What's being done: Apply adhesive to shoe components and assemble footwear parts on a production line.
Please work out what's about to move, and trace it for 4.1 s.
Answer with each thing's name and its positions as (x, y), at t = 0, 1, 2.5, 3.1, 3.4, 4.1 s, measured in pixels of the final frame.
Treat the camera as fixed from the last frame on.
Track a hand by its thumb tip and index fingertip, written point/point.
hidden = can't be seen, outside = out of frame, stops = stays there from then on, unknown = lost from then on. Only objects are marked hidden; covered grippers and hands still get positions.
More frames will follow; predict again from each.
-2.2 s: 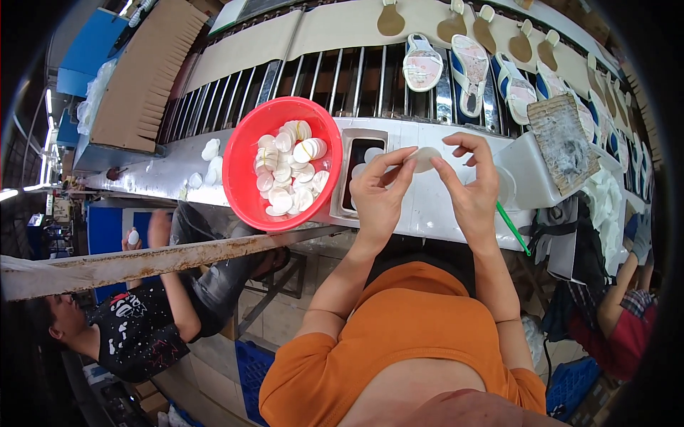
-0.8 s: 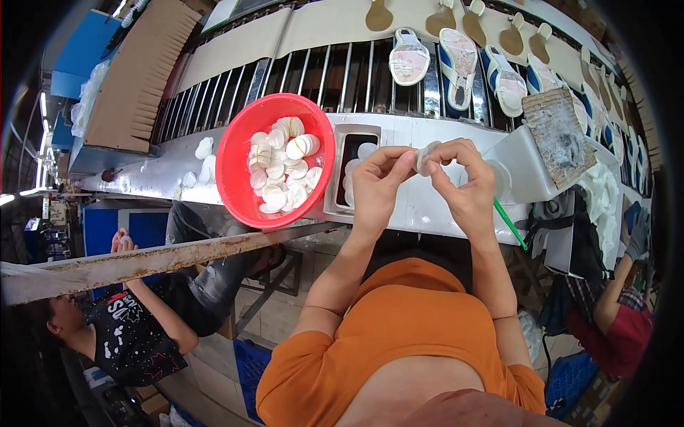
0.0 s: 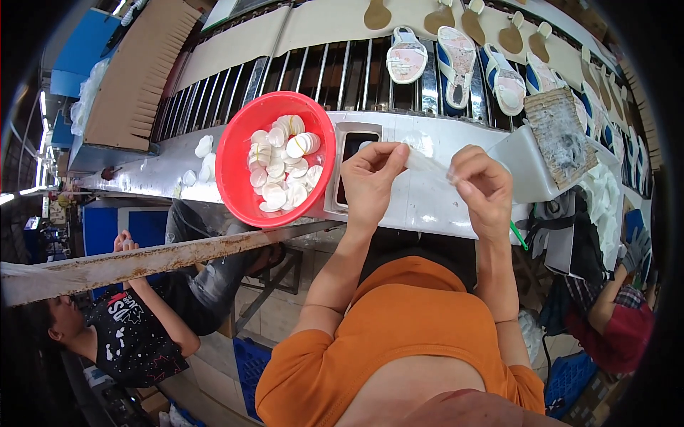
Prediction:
translucent white round pad: (425, 164) (370, 164) (422, 164) (429, 152) (426, 146) (418, 160)
left hand: (401, 146)/(403, 145) (350, 163)/(347, 154) (412, 159)/(414, 148) (414, 162)/(418, 148) (415, 163)/(420, 149) (404, 154)/(405, 145)
right hand: (455, 188)/(457, 180) (385, 164)/(393, 155) (430, 160)/(437, 161) (429, 163)/(430, 159) (428, 162)/(430, 158) (428, 169)/(432, 164)

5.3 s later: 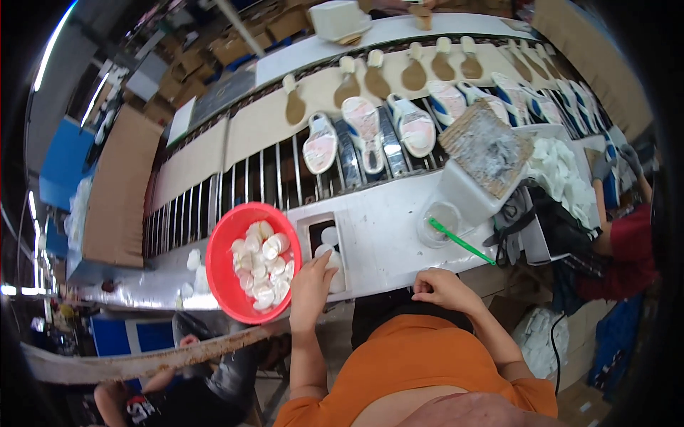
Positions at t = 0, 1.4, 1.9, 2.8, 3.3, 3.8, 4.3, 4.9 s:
blue and white wedge sandal: (364, 132) (330, 130) (362, 235) (380, 240) stops
left hand: (333, 269)/(328, 254) (344, 130)/(299, 116) (358, 206)/(346, 198) (381, 264)/(389, 257) (411, 281)/(414, 281) (433, 268)/(430, 270) (434, 282)/(436, 281) (371, 285)/(368, 288)
right hand: (414, 296)/(420, 292) (421, 294)/(419, 302) (425, 294)/(422, 301) (395, 270)/(412, 251) (413, 286)/(428, 250) (433, 262)/(427, 244) (439, 276)/(408, 255) (390, 282)/(366, 272)

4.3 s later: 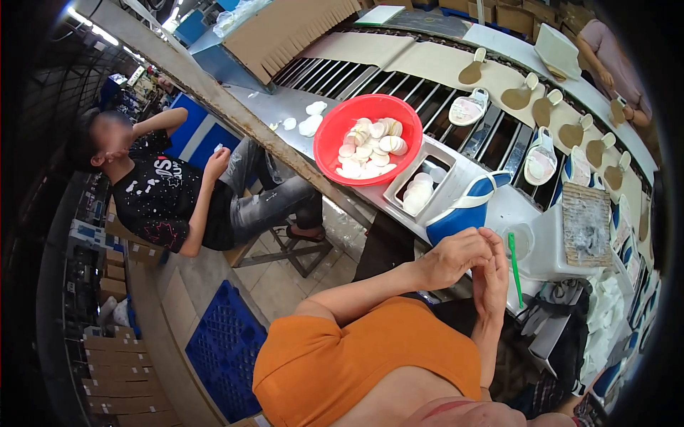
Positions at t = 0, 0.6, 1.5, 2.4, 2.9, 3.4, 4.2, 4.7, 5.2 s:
blue and white wedge sandal: (465, 211) (465, 211) (465, 211) (477, 215) (453, 197) (425, 212) (434, 226) (430, 226) (437, 238)
green toothbrush: (515, 269) (515, 269) (515, 269) (515, 269) (515, 269) (516, 258) (515, 259) (515, 259) (449, 249)
left hand: (483, 260)/(485, 260) (443, 219)/(439, 218) (431, 201)/(445, 185) (487, 206)/(500, 185) (464, 221)/(455, 187) (446, 233)/(450, 202) (452, 252)/(456, 210) (449, 264)/(456, 222) (421, 214)/(438, 208)
right hand: (492, 256)/(482, 229) (460, 224)/(447, 209) (489, 269)/(485, 271) (482, 253)/(528, 232) (445, 222)/(456, 200) (515, 274)/(521, 273) (514, 273)/(510, 278) (509, 269)/(511, 266) (452, 258)/(456, 256)

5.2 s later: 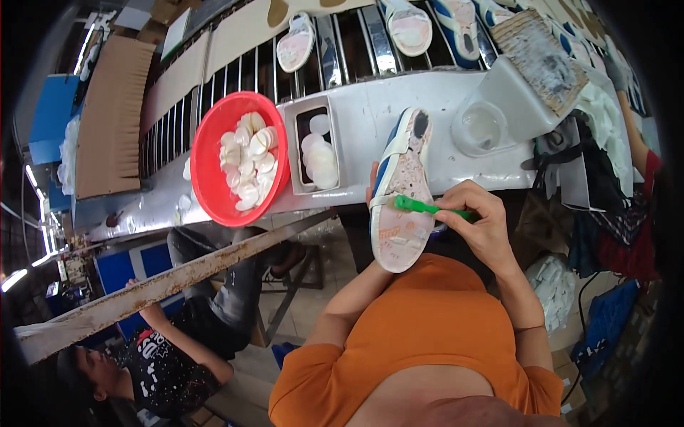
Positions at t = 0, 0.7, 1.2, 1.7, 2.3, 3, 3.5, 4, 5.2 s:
blue and white wedge sandal: (402, 190) (404, 193) (403, 192) (401, 193) (407, 190) (399, 191) (399, 183) (388, 161) (422, 208)
green toothbrush: (431, 208) (437, 168) (438, 152) (443, 120) (419, 204) (407, 250) (403, 220) (425, 199) (498, 154)
left hand: (368, 190)/(377, 163) (408, 211)/(388, 168) (376, 208)/(379, 172) (370, 197)/(382, 164) (395, 193)/(378, 161) (372, 187)/(382, 152) (428, 187)/(386, 143) (424, 195)/(425, 170) (393, 180)/(430, 173)
right hand: (441, 213)/(443, 206) (449, 177)/(451, 174) (445, 161)/(450, 159) (449, 130)/(455, 131) (436, 211)/(438, 205) (433, 241)/(434, 234) (424, 239)/(428, 228) (435, 225)/(439, 219) (506, 168)/(507, 172)

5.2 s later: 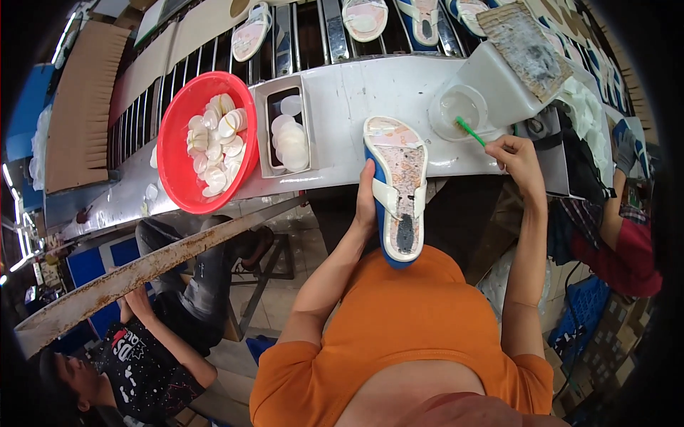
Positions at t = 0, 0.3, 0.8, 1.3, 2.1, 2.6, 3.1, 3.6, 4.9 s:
blue and white wedge sandal: (397, 190) (402, 192) (408, 193) (410, 193) (408, 194) (409, 196) (404, 193) (389, 151) (349, 115)
green toothbrush: (476, 137) (428, 150) (401, 128) (431, 157) (399, 186) (404, 149) (440, 182) (416, 233) (459, 102)
left hand: (366, 160)/(405, 154) (368, 162)/(403, 157) (372, 165)/(402, 163) (376, 165)/(405, 160) (370, 164)/(402, 155) (378, 169)/(408, 170) (368, 168)/(402, 164) (350, 128)/(387, 118) (297, 126)/(316, 78)
right hand: (483, 150)/(484, 154) (442, 155)/(452, 156) (412, 131)/(426, 130) (437, 161)/(448, 153) (416, 173)/(430, 172) (421, 141)/(433, 141) (447, 192)/(457, 185) (442, 229)/(451, 218) (471, 126)/(481, 123)

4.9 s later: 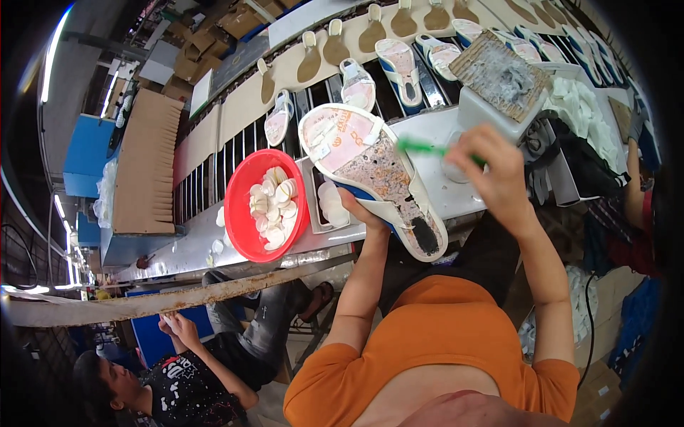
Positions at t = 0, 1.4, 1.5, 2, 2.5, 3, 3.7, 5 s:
blue and white wedge sandal: (372, 176) (392, 191) (394, 191) (398, 185) (398, 185) (400, 184) (413, 190) (263, 147)
green toothbrush: (438, 151) (567, 82) (576, 85) (588, 89) (597, 91) (554, 98) (439, 165) (475, 111)
translucent white strip: hidden hidden hidden hidden (549, 112) (491, 144) (427, 222) (253, 97)
left hand: (332, 189)/(344, 150) (385, 171)/(375, 168) (383, 168)/(367, 158) (388, 170)/(376, 153) (496, 161)/(481, 121) (418, 168)/(398, 156) (385, 186)/(403, 172) (281, 138)/(264, 136)
right hand: (451, 167)/(459, 162) (570, 102)/(571, 91) (577, 103)/(577, 92) (590, 100)/(589, 91) (558, 100)/(557, 94) (501, 129)/(504, 119) (422, 199)/(431, 180) (484, 138)/(480, 116)

